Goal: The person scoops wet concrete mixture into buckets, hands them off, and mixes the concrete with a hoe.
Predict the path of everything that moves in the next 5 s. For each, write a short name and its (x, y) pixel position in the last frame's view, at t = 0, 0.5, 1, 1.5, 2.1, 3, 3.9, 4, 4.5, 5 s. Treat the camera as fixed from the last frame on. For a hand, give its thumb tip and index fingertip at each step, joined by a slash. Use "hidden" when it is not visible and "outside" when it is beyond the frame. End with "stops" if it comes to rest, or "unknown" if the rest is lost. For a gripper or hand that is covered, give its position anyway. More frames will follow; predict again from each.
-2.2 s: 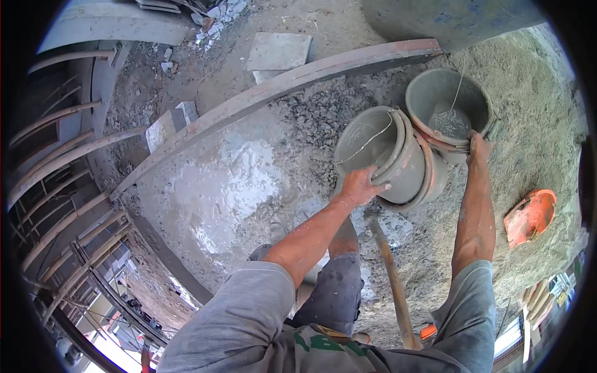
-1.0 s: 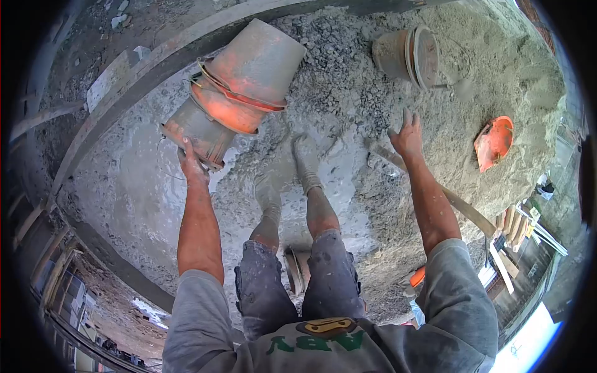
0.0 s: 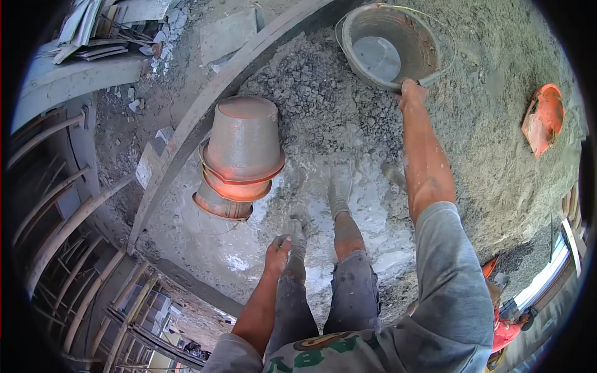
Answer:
cement-coated bucket with wire handle: (392, 48) (326, 146) (361, 174) stops
hoe with wooden handle: (439, 227) (439, 227) (409, 248) (368, 281) (281, 270) (336, 279) (264, 267) (249, 266) (336, 298) (319, 271)
left hand: (288, 239)/(287, 237) (246, 264)/(247, 258) (236, 285)/(235, 279) (312, 322)/(312, 306) (232, 297)/(227, 292) (291, 294)/(285, 288) (224, 302)/(220, 300) (211, 301)/(207, 298) (283, 301)/(281, 293) (281, 302)/(275, 299)
right hand: (405, 77)/(410, 82) (352, 223)/(354, 197) (407, 272)/(413, 266) (348, 289)/(349, 287) (258, 277)/(258, 277) (354, 284)/(353, 283) (271, 264)/(272, 262) (254, 267)/(254, 265) (344, 306)/(343, 304) (335, 261)/(336, 260)

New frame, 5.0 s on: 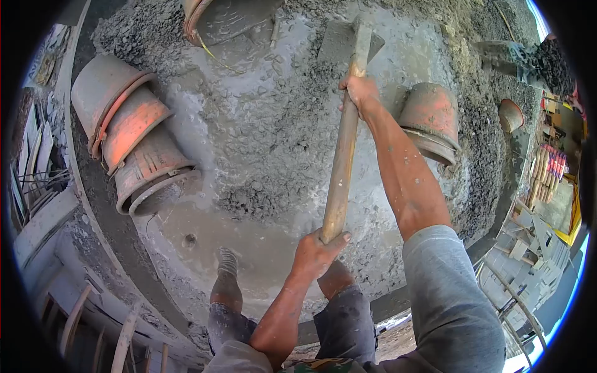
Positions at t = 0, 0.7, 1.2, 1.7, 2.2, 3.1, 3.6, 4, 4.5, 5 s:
hoe with wooden handle: (348, 126) (293, 274) (348, 127) (343, 178) (271, 277) (314, 235) (424, 184) (339, 143) (311, 192) (246, 299)
left hand: (351, 237)/(341, 244) (246, 369)/(233, 355) (355, 223)/(342, 236) (321, 292)/(309, 289) (234, 368)/(226, 357) (284, 335)/(267, 331) (328, 319)/(320, 303) (344, 229)/(345, 245) (289, 287)/(287, 302) outside/(218, 371)
right hand: (342, 84)/(346, 87) (287, 256)/(291, 252) (346, 88)/(350, 91) (342, 136)/(343, 140) (270, 259)/(276, 256) (313, 204)/(314, 206) (423, 151)/(424, 146) (333, 114)/(339, 114) (305, 162)/(311, 163) (246, 275)/(246, 275)

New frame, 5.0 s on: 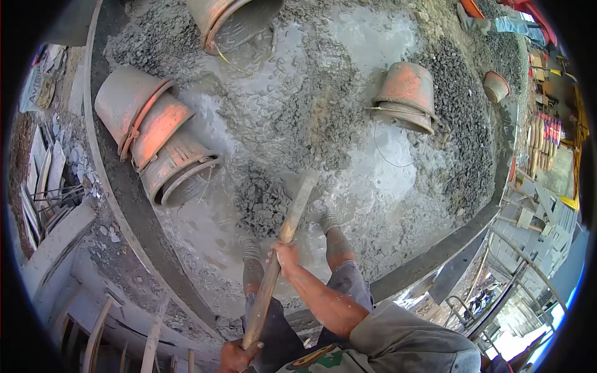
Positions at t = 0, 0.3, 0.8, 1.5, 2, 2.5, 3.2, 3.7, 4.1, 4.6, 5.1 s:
hoe with wooden handle: (276, 261) (368, 114) (359, 128) (297, 245) (365, 160) (341, 134) (309, 238) (334, 247) (354, 166) (342, 190) (323, 271)
left hand: (263, 341)/(254, 341) (347, 223)/(334, 217) (384, 189)/(383, 206) (288, 326)/(283, 330) (336, 261)/(328, 249) (353, 199)/(350, 214) (302, 311)/(299, 316) (306, 329)/(298, 318) (378, 217)/(378, 233) (360, 257)/(361, 260) (318, 342)/(312, 342)
right hand: (274, 240)/(274, 241) (362, 88)/(360, 92) (339, 102)/(341, 104) (292, 227)/(294, 228) (357, 132)/(356, 129) (332, 105)/(335, 106) (301, 214)/(305, 213) (324, 246)/(324, 245) (340, 135)/(344, 133) (331, 143)/(338, 139) (322, 240)/(329, 234)

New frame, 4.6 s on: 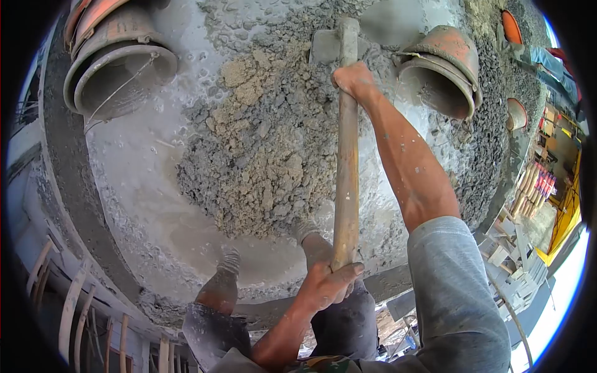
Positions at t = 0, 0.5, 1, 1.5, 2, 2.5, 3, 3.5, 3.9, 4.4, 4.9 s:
hoe with wooden handle: (348, 140) (284, 270) (380, 163) (313, 136) (223, 259) (334, 197) (279, 121) (188, 234) (240, 315) (380, 121) (289, 259)
left hand: (358, 263)/(354, 268) outside/(249, 369) (303, 306)/(292, 294) (278, 248)/(261, 247) (226, 370)/(220, 367) (271, 339)/(257, 325) (235, 226)/(221, 222) (191, 344)/(194, 340) outside (394, 226)/(387, 239) (275, 350)/(268, 351)
right hand: (344, 73)/(353, 75) (293, 219)/(304, 213) (395, 95)/(406, 95) (329, 77)/(331, 78) (224, 207)/(230, 205) (343, 153)/(346, 155) (309, 57)/(312, 61) (192, 189)/(207, 183) (227, 302)/(231, 298) (365, 73)/(371, 75) (295, 211)/(306, 208)

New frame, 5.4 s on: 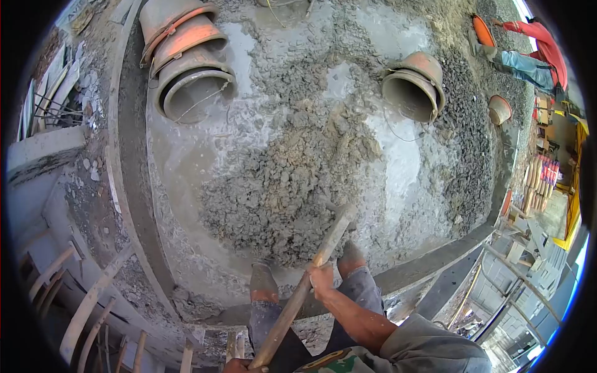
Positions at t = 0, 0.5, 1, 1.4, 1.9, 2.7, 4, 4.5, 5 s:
hoe with wooden handle: (304, 284) (326, 132) (271, 239) (310, 288) (290, 128) (258, 246) (316, 259) (324, 287) (317, 181)
left hand: (271, 364)/(264, 365) (325, 194)/(315, 197) (278, 320)/(281, 328) (283, 371)/(272, 366) (270, 178)/(268, 186) (274, 334)/(274, 335) (313, 338)/(303, 339) (291, 371)/(284, 368) (319, 251)/(314, 259)
right hand: (311, 259)/(312, 259) (330, 92)/(334, 96) (269, 205)/(277, 204) (317, 260)/(319, 258) (308, 88)/(313, 92) (252, 218)/(260, 218) (314, 229)/(322, 231) (326, 263)/(329, 260) (312, 145)/(318, 145)

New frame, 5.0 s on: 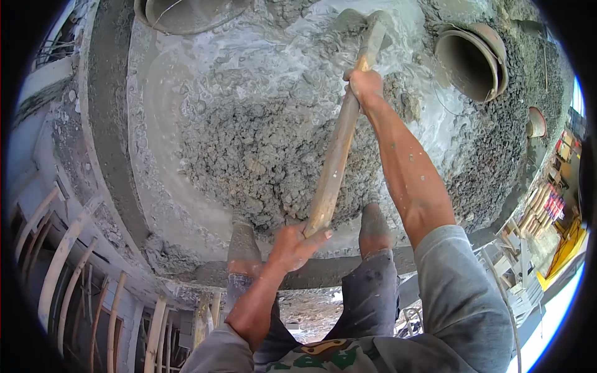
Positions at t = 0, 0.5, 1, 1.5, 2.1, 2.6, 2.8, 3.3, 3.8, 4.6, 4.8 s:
hoe with wooden handle: (345, 129) (294, 243) (409, 199) (432, 117) (380, 213) (322, 256) (409, 146) (345, 191) (218, 295) (505, 173) (460, 195)
left hand: (330, 233)/(318, 238) (280, 354)/(273, 353) (349, 324)/(338, 312) (444, 201)/(439, 211) (353, 312)/(332, 316) (243, 350)/(246, 350) (355, 242)/(355, 258) (317, 297)/(305, 296) (170, 372)/(172, 365) unknown
right hand: (346, 78)/(352, 82) (295, 198)/(301, 200) (417, 159)/(417, 158) (420, 81)/(422, 82) (379, 174)/(379, 177) (332, 225)/(334, 222) (415, 101)/(415, 102) (349, 148)/(351, 152) (234, 248)/(244, 246) (476, 136)/(463, 141) (480, 176)/(472, 176)

